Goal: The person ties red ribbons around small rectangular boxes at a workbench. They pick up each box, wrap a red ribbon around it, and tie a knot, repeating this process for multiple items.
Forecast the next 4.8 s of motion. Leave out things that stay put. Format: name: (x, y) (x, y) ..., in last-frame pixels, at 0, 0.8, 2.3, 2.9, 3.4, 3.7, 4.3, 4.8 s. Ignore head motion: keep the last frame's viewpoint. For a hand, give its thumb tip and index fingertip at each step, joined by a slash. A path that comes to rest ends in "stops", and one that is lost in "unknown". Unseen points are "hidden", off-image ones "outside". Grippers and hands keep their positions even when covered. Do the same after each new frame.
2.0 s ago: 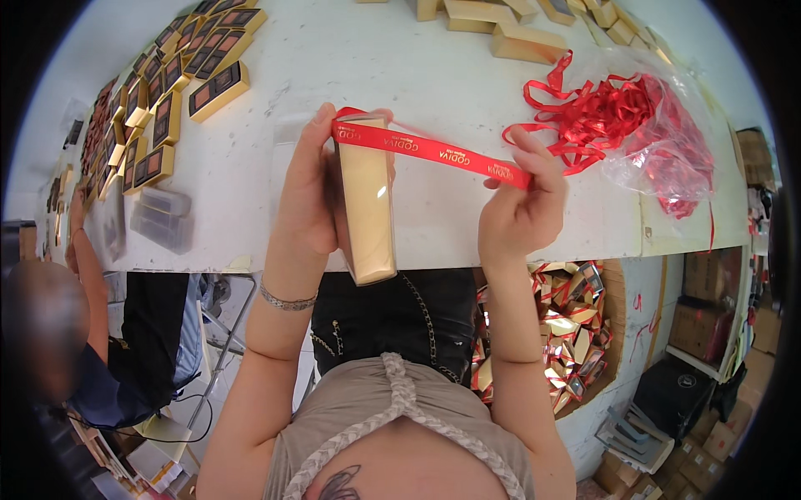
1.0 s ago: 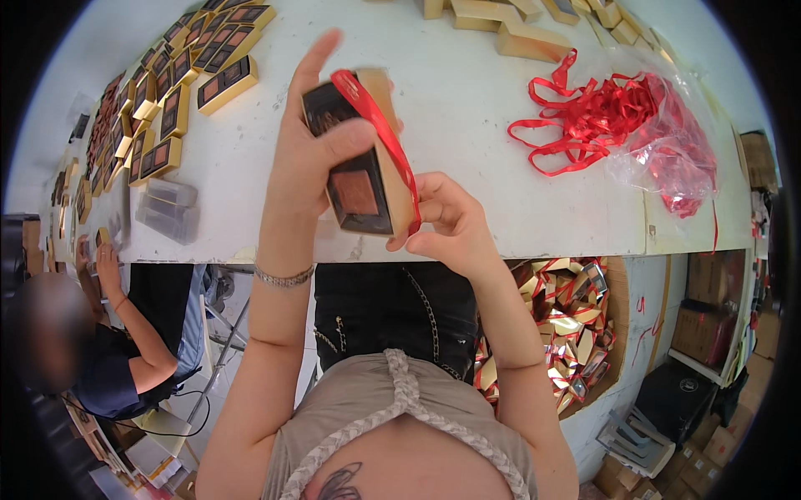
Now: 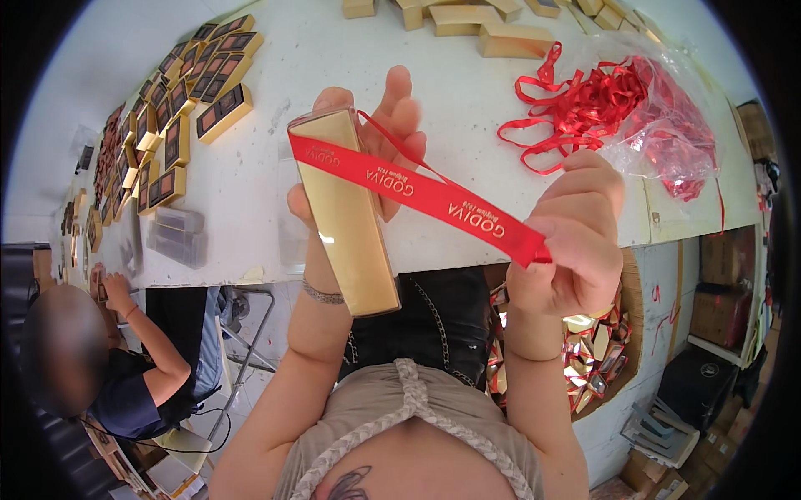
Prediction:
gold chocolate box with dark window: (345, 212) (358, 221) (352, 178) (376, 152) (380, 130) (476, 164) hidden hidden
gold chocolate box with dark window: (516, 41) (516, 41) (516, 41) (516, 41) (516, 41) (516, 41) (482, 94) (418, 237)
red printed ribbon loop: (413, 190) (363, 205) (366, 173) (383, 119) (355, 82) (467, 99) hidden hidden
left hand: (261, 199)/(309, 112) (316, 247)/(330, 85) (314, 132)/(347, 97) (337, 101)/(356, 91) (368, 100)/(321, 93) (480, 123)/(442, 76) (417, 112)/(449, 106) (437, 224)/(423, 172)
right hand: (474, 243)/(509, 228) (453, 229)/(447, 203) (417, 256)/(422, 238) (413, 219)/(402, 215) (444, 189)/(422, 182) (507, 212)/(513, 177) (574, 247)/(579, 214) (480, 190)/(483, 164)

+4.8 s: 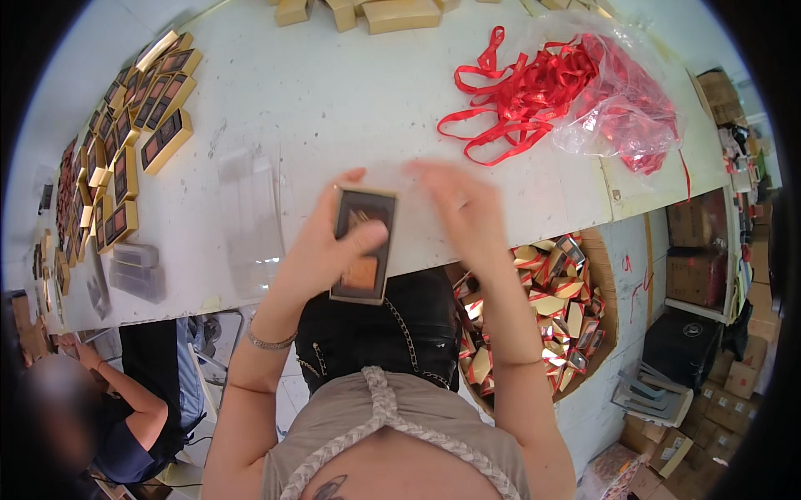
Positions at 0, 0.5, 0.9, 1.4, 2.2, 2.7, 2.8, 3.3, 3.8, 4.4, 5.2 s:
gold chocolate box with dark window: (363, 245) (342, 206) (388, 221) (356, 124) (238, 245) (302, 236) (299, 237) (351, 192) (294, 192) (290, 192) (306, 138)
red printed ribbon loop: hidden (430, 104) (433, 88) (399, 96) (341, 114) (367, 133) (371, 130) (342, 154) (303, 179) (292, 163) (267, 87)
small tangle of red ribbons: hidden hidden (459, 155) (367, 109) stops
left hand: (379, 230)/(361, 177) (335, 196)/(337, 130) (403, 225)/(426, 172) (363, 99)/(342, 78) (177, 276)/(236, 181) (280, 228)/(325, 183) (268, 220)/(321, 170) (306, 130)/(328, 116) (216, 123)/(277, 108) (213, 131)/(260, 120) (280, 92)/(285, 96)
right hand: (421, 190)/(422, 162) (446, 89)/(428, 110) (491, 7)/(477, 26) unknown

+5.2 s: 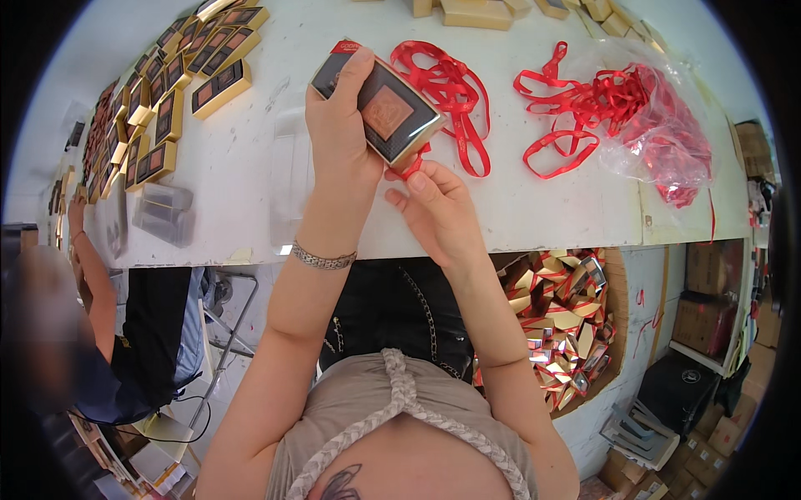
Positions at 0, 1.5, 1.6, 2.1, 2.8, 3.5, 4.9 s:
gold chocolate box with dark window: (476, 12) (445, 137) (418, 175) (332, 190) (376, 74) (318, 92) (362, 142)
red printed ribbon loop: hidden hidden hidden (436, 92) (389, 3) (334, 41) (376, 120)
small tangle of red ribbons: (448, 94) (448, 94) (448, 94) (429, 85) (446, 102) (517, 98) (517, 98)
left hand: (364, 56)/(363, 63) (394, 114)/(428, 116) (389, 211)/(390, 167) (303, 163)/(321, 138) outside outside (338, 77)/(336, 65)
right hand: (415, 176)/(405, 167) (476, 167)/(507, 105) (432, 190)/(482, 115) (451, 96)/(455, 83) (423, 11)/outside (404, 96)/(395, 47) (390, 213)/(395, 178)

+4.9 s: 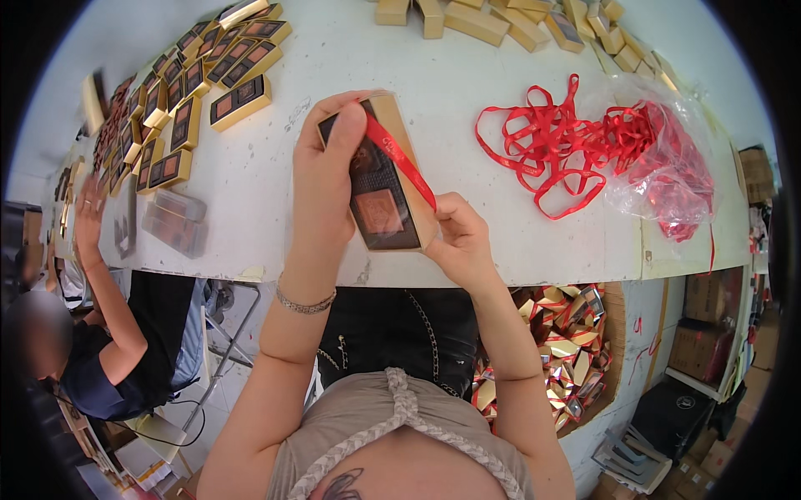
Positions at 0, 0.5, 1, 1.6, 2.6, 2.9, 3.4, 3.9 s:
gold chocolate box with dark window: (380, 172) (392, 144) (392, 146) (411, 129) hidden hidden hidden hidden
gold chocolate box with dark window: hidden hidden hidden hidden (420, 115) (426, 245) (413, 236) (417, 212)
red printed ribbon loop: (398, 156) (394, 101) (402, 106) (386, 83) hidden hidden hidden hidden
red printed ribbon loop: hidden hidden hidden hidden hidden hidden (534, 165) (424, 178)
small tangle of red ribbons: (528, 137) (528, 137) (528, 137) (528, 137) (528, 137) (528, 137) (527, 128) (515, 124)
left hand: (367, 114)/(363, 97) (358, 90)/(385, 83) (386, 98)/(371, 88) (425, 106)/(354, 91) (351, 82)/(404, 101) (405, 242)/(411, 188) (421, 207)/(418, 170) (395, 164)/(411, 138)
right hand: (405, 245)/(412, 212) (430, 211)/(426, 202) (441, 211)/(435, 203) (473, 189)/(456, 189) (547, 239)/(555, 208) (453, 250)/(457, 202) (521, 154)/(529, 161) (467, 218)/(467, 207)

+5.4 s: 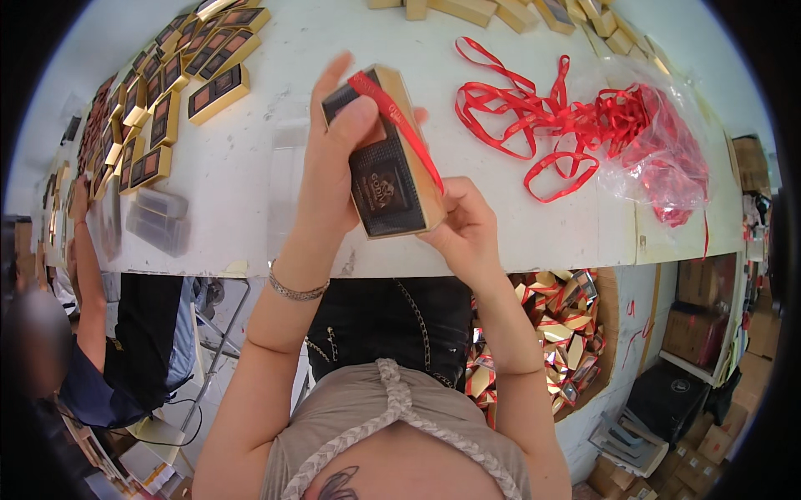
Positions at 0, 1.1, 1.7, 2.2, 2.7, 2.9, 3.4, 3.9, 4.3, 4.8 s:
gold chocolate box with dark window: (383, 155) (411, 95) (563, 307) hidden hidden hidden hidden hidden hidden hidden
gold chocolate box with dark window: hidden hidden outside (459, 176) (398, 182) (362, 200) (407, 146) (334, 139) (351, 146) (372, 194)
red printed ribbon loop: (403, 125) (394, 40) (558, 290) hidden hidden hidden hidden hidden hidden hidden
red printed ribbon loop: hidden hidden hidden hidden hidden hidden (453, 134) (352, 122) (368, 141) (422, 133)
left hand: (368, 105)/(373, 79) (444, 78)/(351, 43) outside (395, 165)/(423, 158) (378, 175)/(372, 130) (340, 171)/(355, 165) (429, 123)/(391, 87) (326, 76)/(344, 85) (329, 78)/(349, 87) (411, 198)/(393, 101)
right hand: (412, 229)/(421, 195) (470, 170)/(451, 162) (624, 298)/(618, 276) (548, 205)/(500, 165) (433, 235)/(450, 197) (461, 168)/(484, 146) (457, 79)/(447, 90) (512, 145)/(501, 123) (412, 196)/(413, 177) (445, 166)/(452, 156)

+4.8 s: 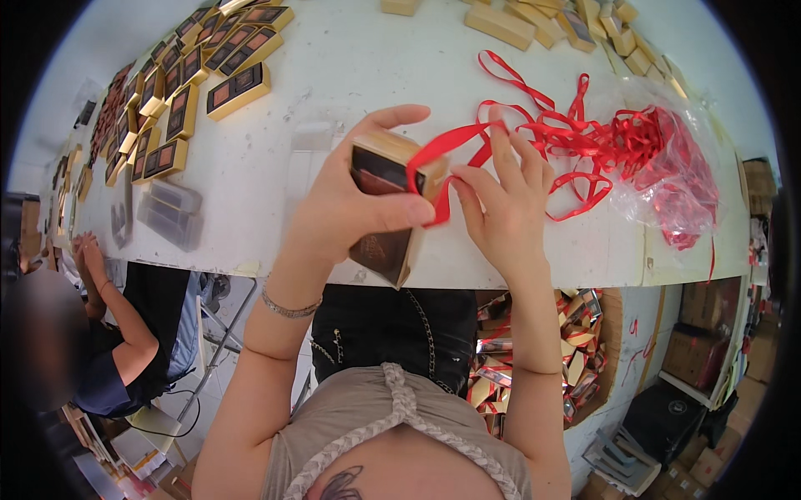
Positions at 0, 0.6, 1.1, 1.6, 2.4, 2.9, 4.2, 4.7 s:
gold chocolate box with dark window: (393, 206) (399, 197) (351, 168) (373, 169) (412, 107) (586, 320) hidden hidden
red printed ribbon loop: (444, 147) (489, 148) (362, 154) (395, 131) (390, 51) (582, 292) hidden hidden
red printed ribbon loop: (511, 139) (511, 139) (511, 139) (511, 139) (511, 139) (511, 139) (489, 149) (452, 108)
left hand: (432, 213)/(418, 115) (440, 235)/(427, 122) (292, 95)/(333, 77) (385, 129)/(359, 55) (424, 73)/(362, 57) (446, 2)/outside (401, 190)/(409, 172) (392, 166)/(401, 147)
right hand: (463, 181)/(471, 171) (499, 128)/(494, 115) (399, 251)/(401, 209) (395, 249)/(405, 196) (464, 180)/(442, 171) (616, 309)/(611, 287) (485, 192)/(496, 182) (481, 88)/(469, 93)

